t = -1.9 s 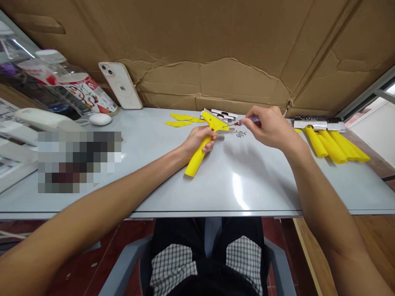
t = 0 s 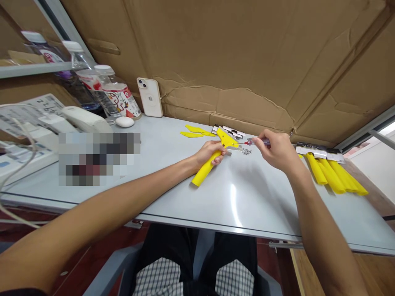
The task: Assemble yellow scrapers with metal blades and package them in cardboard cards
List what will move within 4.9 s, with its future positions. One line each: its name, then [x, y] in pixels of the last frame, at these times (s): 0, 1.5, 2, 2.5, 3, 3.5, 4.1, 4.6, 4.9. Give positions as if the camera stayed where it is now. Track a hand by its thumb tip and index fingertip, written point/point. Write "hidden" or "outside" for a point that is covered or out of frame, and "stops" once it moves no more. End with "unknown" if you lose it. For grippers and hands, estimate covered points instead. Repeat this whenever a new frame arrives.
yellow scraper with metal blade: [214, 156] hidden [213, 158] [213, 157] [214, 158] [216, 157] [217, 156] [221, 157] [225, 159]
small purple and red screwdriver: [254, 142] [253, 142] [254, 145] [255, 146] [255, 147] [260, 150] [267, 153] hidden hidden
right hand: [252, 139]/[260, 144] [251, 143]/[257, 145] [252, 142]/[257, 149] [252, 145]/[257, 149] [250, 146]/[253, 152] [256, 155]/[257, 153] [264, 156]/[266, 153] [241, 141]/[246, 151] [239, 142]/[241, 147]

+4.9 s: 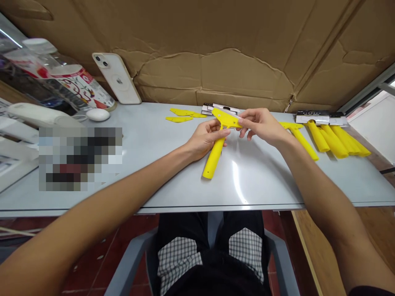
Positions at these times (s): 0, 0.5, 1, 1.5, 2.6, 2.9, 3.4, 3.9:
yellow scraper with metal blade: [220, 140] [221, 142] [220, 144] [216, 143] stops
left hand: [233, 131]/[228, 123] [228, 127]/[227, 120] [229, 129]/[226, 119] [229, 131]/[225, 122] [227, 122]/[220, 111] [227, 122]/[220, 111] [228, 125]/[222, 113] [228, 125]/[223, 114]
right hand: [232, 118]/[236, 124] [245, 127]/[244, 128] [248, 132]/[245, 133] [249, 133]/[246, 135] [224, 122]/[229, 125] [222, 124]/[234, 119] [226, 125]/[235, 117] [226, 126]/[232, 119]

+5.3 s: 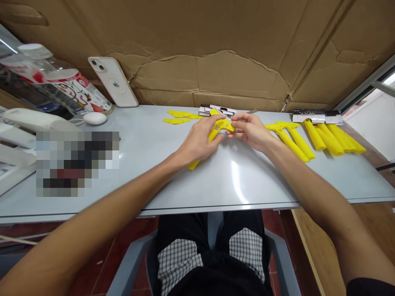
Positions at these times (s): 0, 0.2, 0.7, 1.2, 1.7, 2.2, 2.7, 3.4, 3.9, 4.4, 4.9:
yellow scraper with metal blade: [211, 136] [211, 137] [212, 136] [216, 143] [216, 144] [217, 144] [217, 144] [217, 144] [217, 142] [215, 139] [215, 139]
small purple and red screwdriver: hidden hidden hidden hidden hidden hidden hidden hidden [262, 128] [247, 123] [246, 122]
left hand: [220, 135]/[226, 119] [221, 136]/[228, 122] [223, 130]/[227, 121] [228, 128]/[227, 122] [228, 134]/[227, 130] [227, 134]/[228, 130] [228, 135]/[228, 130] [228, 134]/[228, 129] [227, 131]/[227, 126] [223, 127]/[221, 121] [223, 128]/[221, 122]
right hand: [228, 124]/[234, 119] [229, 123]/[234, 118] [232, 110]/[237, 114] [249, 133]/[247, 134] [250, 129]/[248, 131] [232, 123]/[230, 124] [231, 127]/[232, 128] [231, 118]/[239, 117] [261, 134]/[259, 126] [249, 129]/[242, 125] [247, 127]/[240, 125]

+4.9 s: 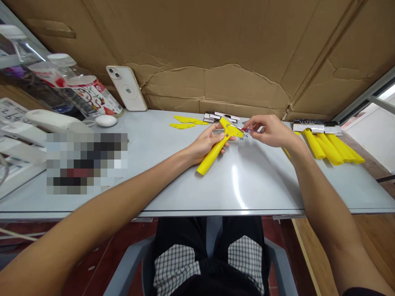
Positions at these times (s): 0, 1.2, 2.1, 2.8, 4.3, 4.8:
right hand: [250, 134]/[243, 132] [246, 127]/[239, 122] [246, 125]/[246, 117] [247, 127]/[249, 121] [246, 119]/[247, 120] [247, 124]/[248, 121]

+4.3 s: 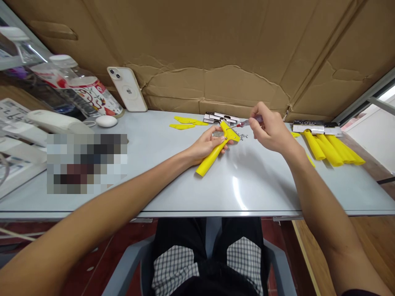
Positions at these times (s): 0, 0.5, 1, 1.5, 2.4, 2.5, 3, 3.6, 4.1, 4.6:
small purple and red screwdriver: [246, 123] [247, 123] [247, 123] [247, 123] [247, 123] [247, 123] [247, 122] [248, 123] [248, 125] [251, 133]
right hand: [245, 120]/[247, 121] [246, 125]/[248, 122] [246, 127]/[248, 123] [245, 126]/[248, 125] [246, 128]/[246, 121] [246, 127]/[248, 124] [246, 126]/[245, 121] [245, 125]/[249, 125] [245, 126]/[246, 126] [245, 135]/[242, 133]

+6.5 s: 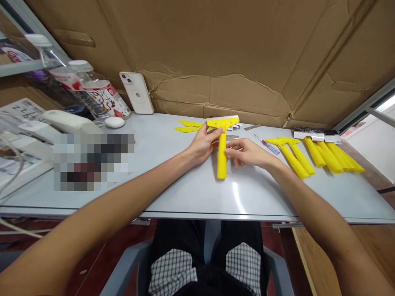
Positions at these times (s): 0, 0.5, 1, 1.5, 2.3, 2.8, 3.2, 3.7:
yellow scraper with metal blade: [222, 146] [224, 151] [225, 151] [226, 148] [246, 130] [247, 128] [248, 127] [258, 119]
black and white cardboard packaging card: [231, 126] [231, 126] [231, 126] [231, 126] [231, 126] [234, 124] [238, 127] [250, 136]
left hand: [226, 128]/[218, 125] [230, 132]/[224, 127] [231, 133]/[225, 127] [229, 132]/[222, 127] [217, 112]/[212, 118] [222, 126]/[217, 119] unknown
right hand: [223, 151]/[224, 156] [237, 130]/[242, 124] [237, 132]/[241, 121] [226, 142]/[226, 142] [240, 131]/[243, 135] [239, 130]/[246, 133] [241, 127]/[246, 132] [251, 114]/[255, 122]

